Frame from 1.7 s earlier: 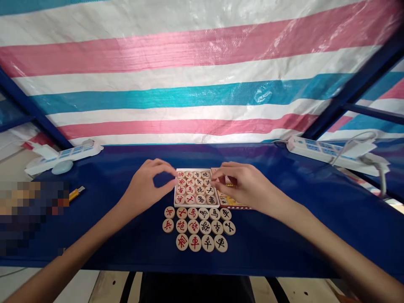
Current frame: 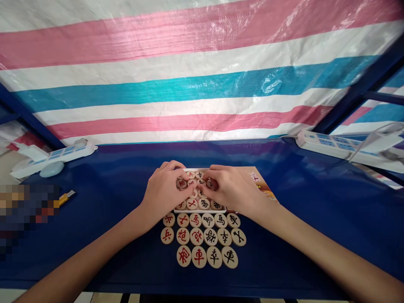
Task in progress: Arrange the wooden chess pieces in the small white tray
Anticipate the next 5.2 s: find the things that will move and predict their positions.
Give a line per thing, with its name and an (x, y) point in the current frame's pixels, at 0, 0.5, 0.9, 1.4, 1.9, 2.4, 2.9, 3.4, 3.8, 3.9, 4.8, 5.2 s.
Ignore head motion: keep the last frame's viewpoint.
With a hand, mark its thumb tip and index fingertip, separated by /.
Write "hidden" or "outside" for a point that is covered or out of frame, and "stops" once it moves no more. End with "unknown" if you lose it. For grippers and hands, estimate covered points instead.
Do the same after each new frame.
round wooden chess piece, black 卒: (201, 183) (201, 183) (201, 183) (201, 182) (201, 181) (198, 192) (196, 195) (181, 177) (184, 183) (185, 183) (189, 186) (188, 186)
left hand: (192, 184)/(188, 184) (193, 184)/(188, 184) (192, 184)/(190, 184) (192, 182)/(191, 182) (188, 179)/(187, 179) (190, 179)/(191, 183) (197, 201)/(202, 192) (182, 180)/(182, 176) (186, 186)/(187, 180) (185, 186)/(187, 180) (190, 190)/(190, 185) (192, 191)/(193, 186)
right hand: (202, 184)/(213, 187) (201, 185)/(210, 185) (203, 184)/(210, 186) (203, 184)/(210, 185) (202, 184)/(208, 184) (202, 195)/(200, 192) (211, 187)/(204, 187) (206, 191)/(188, 187) (207, 187)/(197, 187) (206, 188)/(200, 189) (204, 184)/(201, 185) (202, 185)/(200, 184)

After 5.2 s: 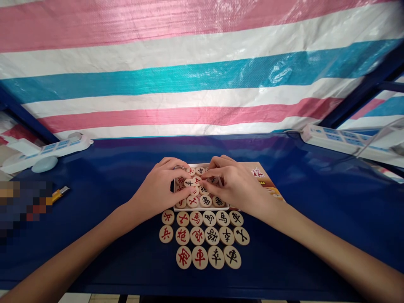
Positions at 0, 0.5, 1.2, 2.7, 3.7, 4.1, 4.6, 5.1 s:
round wooden chess piece, red 兵: (198, 180) (198, 180) (196, 178) (193, 183) (194, 182) (193, 185) (195, 190) (196, 191)
round wooden chess piece, black 卒: (189, 183) (190, 181) (189, 178) (203, 183) (208, 183) (207, 184) (209, 186) (210, 190)
left hand: (193, 188)/(194, 182) (193, 188)/(194, 182) (193, 182)/(193, 177) (192, 189)/(195, 180) (190, 188)/(197, 174) (190, 191)/(198, 177) (194, 194)/(199, 183) (194, 197)/(199, 185)
right hand: (204, 182)/(201, 180) (203, 183)/(198, 178) (202, 182)/(195, 175) (209, 187)/(204, 180) (216, 194)/(209, 177) (215, 195)/(205, 177) (214, 195)/(205, 180) (215, 198)/(207, 184)

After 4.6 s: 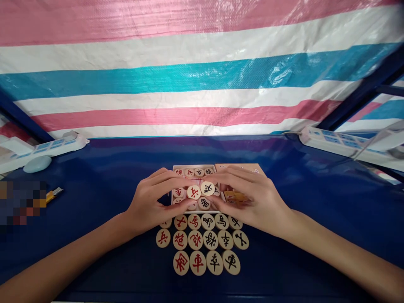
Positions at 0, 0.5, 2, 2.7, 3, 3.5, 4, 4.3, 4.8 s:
round wooden chess piece, red 兵: (194, 193) (194, 194) (194, 199) (196, 222) stops
round wooden chess piece, black 卒: (208, 189) (209, 193) (209, 198) (212, 223) stops
left hand: (192, 197)/(198, 186) (193, 199)/(197, 187) (195, 205)/(198, 194) (198, 235)/(197, 216) (199, 237)/(186, 221) (196, 229)/(183, 220) (184, 195)/(188, 198) (185, 190)/(190, 185) (190, 193)/(192, 187)
right hand: (213, 198)/(205, 182) (214, 201)/(206, 186) (214, 210)/(209, 193) (213, 231)/(217, 220) (212, 229)/(221, 219) (214, 228)/(217, 218) (213, 230)/(218, 218) (216, 205)/(216, 201) (208, 192)/(202, 185)

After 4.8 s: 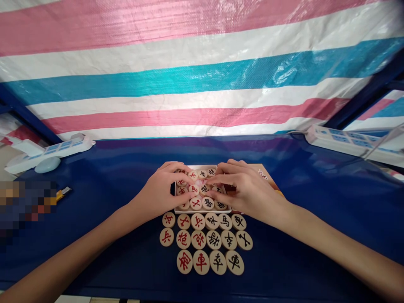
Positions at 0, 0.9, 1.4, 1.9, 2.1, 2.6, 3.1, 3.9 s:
round wooden chess piece, red 馬: (194, 189) (194, 197) (195, 193) (196, 193) (197, 196) (198, 199) (198, 202) (198, 205)
round wooden chess piece, black 炮: (205, 189) (209, 200) (208, 193) (210, 195) (211, 195) (213, 199) (212, 202) (213, 205)
left hand: (193, 193)/(195, 188) (192, 202)/(195, 195) (193, 198)/(198, 190) (191, 198)/(198, 188) (192, 202)/(197, 192) (193, 207)/(198, 195) (195, 209)/(199, 197) (193, 212)/(196, 200)
right hand: (211, 192)/(205, 185) (214, 207)/(208, 199) (212, 204)/(207, 192) (215, 206)/(209, 187) (215, 208)/(211, 188) (218, 211)/(215, 192) (217, 214)/(213, 195) (218, 216)/(214, 196)

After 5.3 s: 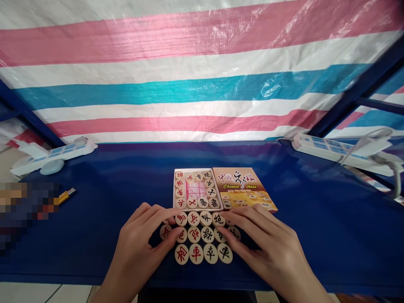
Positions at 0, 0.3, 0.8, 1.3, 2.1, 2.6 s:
round wooden chess piece, black 卒: (199, 176) (199, 176) (199, 176) (199, 176) (199, 185) (200, 188)
left hand: (178, 229)/(180, 215) (177, 229)/(180, 217) (161, 208)/(165, 210) (188, 178)/(190, 176) (188, 183)/(189, 180) (188, 182)/(189, 178)
right hand: (229, 229)/(223, 217) (228, 229)/(224, 218) (238, 220)/(232, 211) (204, 183)/(198, 175) (203, 189)/(201, 183) (205, 193)/(202, 185)

